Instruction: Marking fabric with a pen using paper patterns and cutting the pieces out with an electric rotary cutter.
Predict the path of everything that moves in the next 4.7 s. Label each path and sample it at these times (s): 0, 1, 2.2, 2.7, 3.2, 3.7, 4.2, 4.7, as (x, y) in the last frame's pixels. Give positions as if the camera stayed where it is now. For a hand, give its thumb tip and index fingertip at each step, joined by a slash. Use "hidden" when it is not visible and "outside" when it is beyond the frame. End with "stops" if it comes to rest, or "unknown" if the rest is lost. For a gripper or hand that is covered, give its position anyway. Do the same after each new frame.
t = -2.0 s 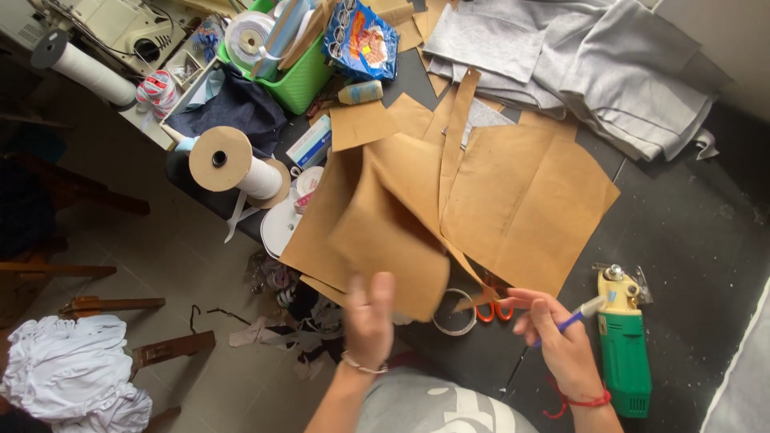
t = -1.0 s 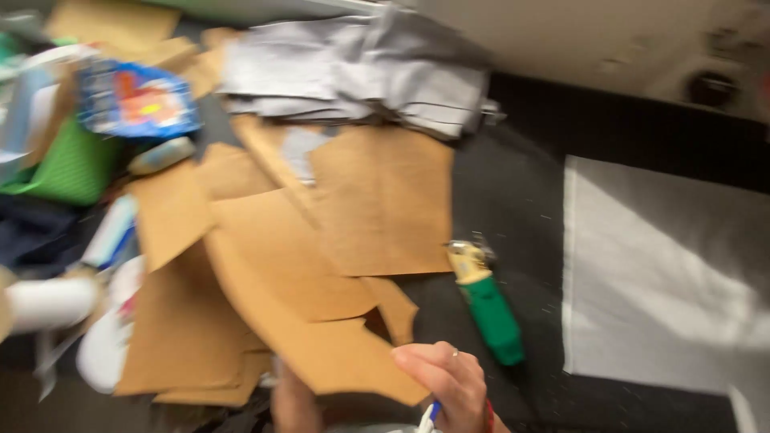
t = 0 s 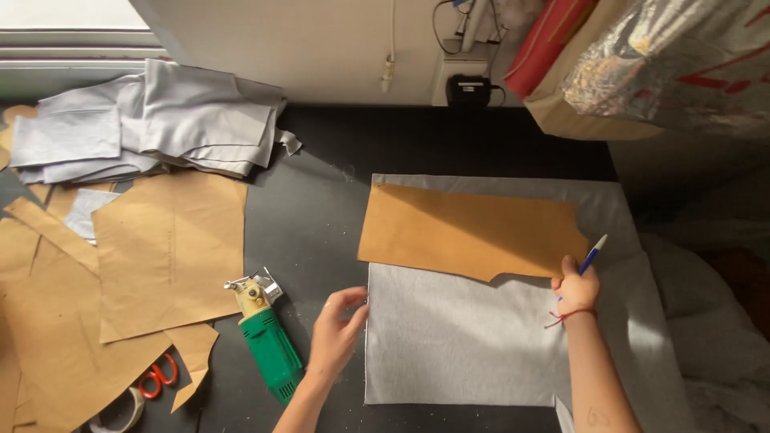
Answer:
long brown paper pattern: (472, 232) (473, 215) stops
rounded brown paper hood pattern: (63, 343) (63, 343) (63, 343) (63, 343) (63, 343) (63, 343) (80, 340) outside
blue and white pen: (592, 255) (588, 221) (698, 420) outside outside (437, 357) (322, 341) (315, 380)
flat light gray fabric sheet: (505, 307) (505, 307) (507, 293) (515, 303) (514, 305) (528, 293) stops
left hand: (364, 309)/(366, 295) (385, 254)/(375, 229) (378, 344)/(371, 320) (385, 375)/(375, 373) (377, 379)/(362, 369) (331, 397)/(327, 403) outside outside
right hand: (567, 257)/(568, 265) (566, 229)/(576, 225) (683, 415)/outside outside outside (428, 367)/(426, 381) (313, 356)/(315, 368) (300, 389)/(301, 408)

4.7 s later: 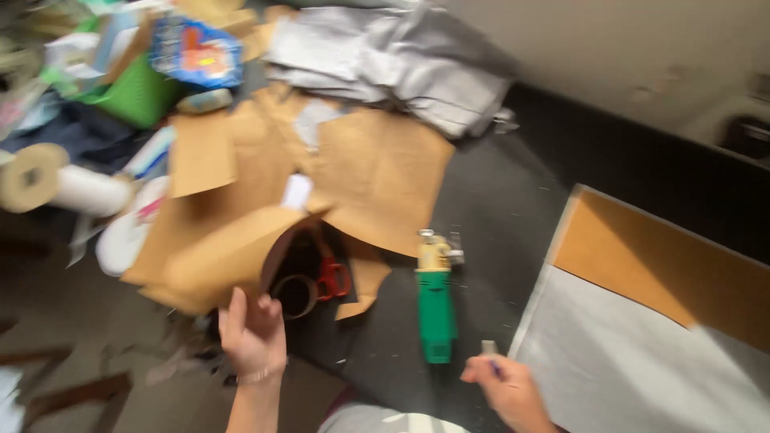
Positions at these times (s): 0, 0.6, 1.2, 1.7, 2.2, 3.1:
rounded brown paper hood pattern: (241, 255) (601, 358) (602, 373) stops
blue and white pen: (492, 360) outside outside outside outside outside
left hand: (241, 292)/(233, 289) (528, 362)/(520, 347) (530, 381)/(535, 365) (526, 381)/(533, 362) (533, 384)/(535, 358) (526, 380)/(533, 362)
right hand: (478, 362)/(468, 378) outside outside outside outside outside

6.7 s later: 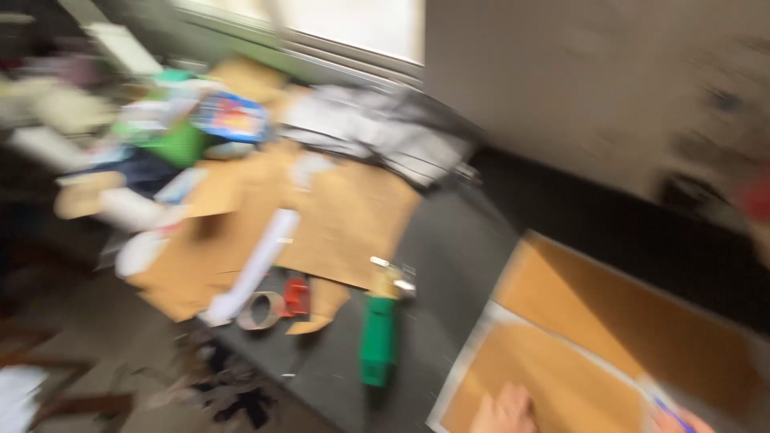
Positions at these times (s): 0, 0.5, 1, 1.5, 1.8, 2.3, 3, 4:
blue and white pen: (668, 409) outside outside outside outside (658, 389) (572, 334) (716, 407)
left hand: (528, 419)/(526, 397) outside outside outside outside (572, 362)/(566, 320) (515, 297)/(525, 300) (509, 302)/(526, 304)
right hand: (612, 402)/(612, 393) outside/(666, 432) outside outside outside (643, 380)/(656, 360) (548, 328)/(551, 321) (677, 392)/(677, 390)

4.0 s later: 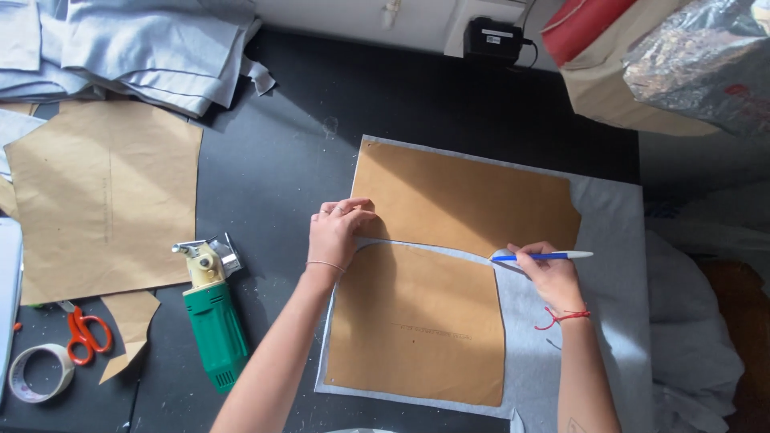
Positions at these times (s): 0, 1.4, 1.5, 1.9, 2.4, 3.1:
blue and white pen: (541, 256) (610, 244) (608, 245) (623, 277) (601, 206) (625, 298)
left hand: (356, 225)/(373, 220) (550, 238)/(561, 236) (549, 237)/(564, 237) (535, 241)/(566, 229) (546, 249)/(559, 192) (504, 257)/(524, 242)
right hand: (513, 254)/(513, 251) (602, 233)/(607, 225) (599, 234)/(603, 226) (617, 263)/(622, 253) (590, 194)/(593, 183) (623, 277)/(604, 307)

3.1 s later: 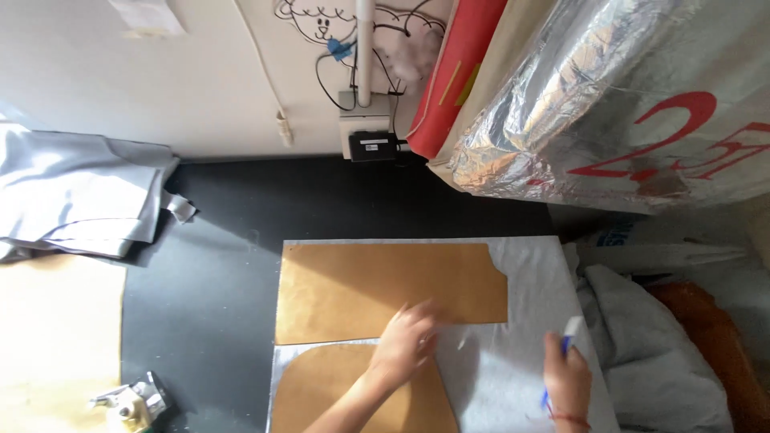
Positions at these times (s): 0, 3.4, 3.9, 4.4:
rounded brown paper hood pattern: (349, 397) hidden hidden outside
green electric rotary cutter: (128, 411) (128, 411) (128, 411) outside

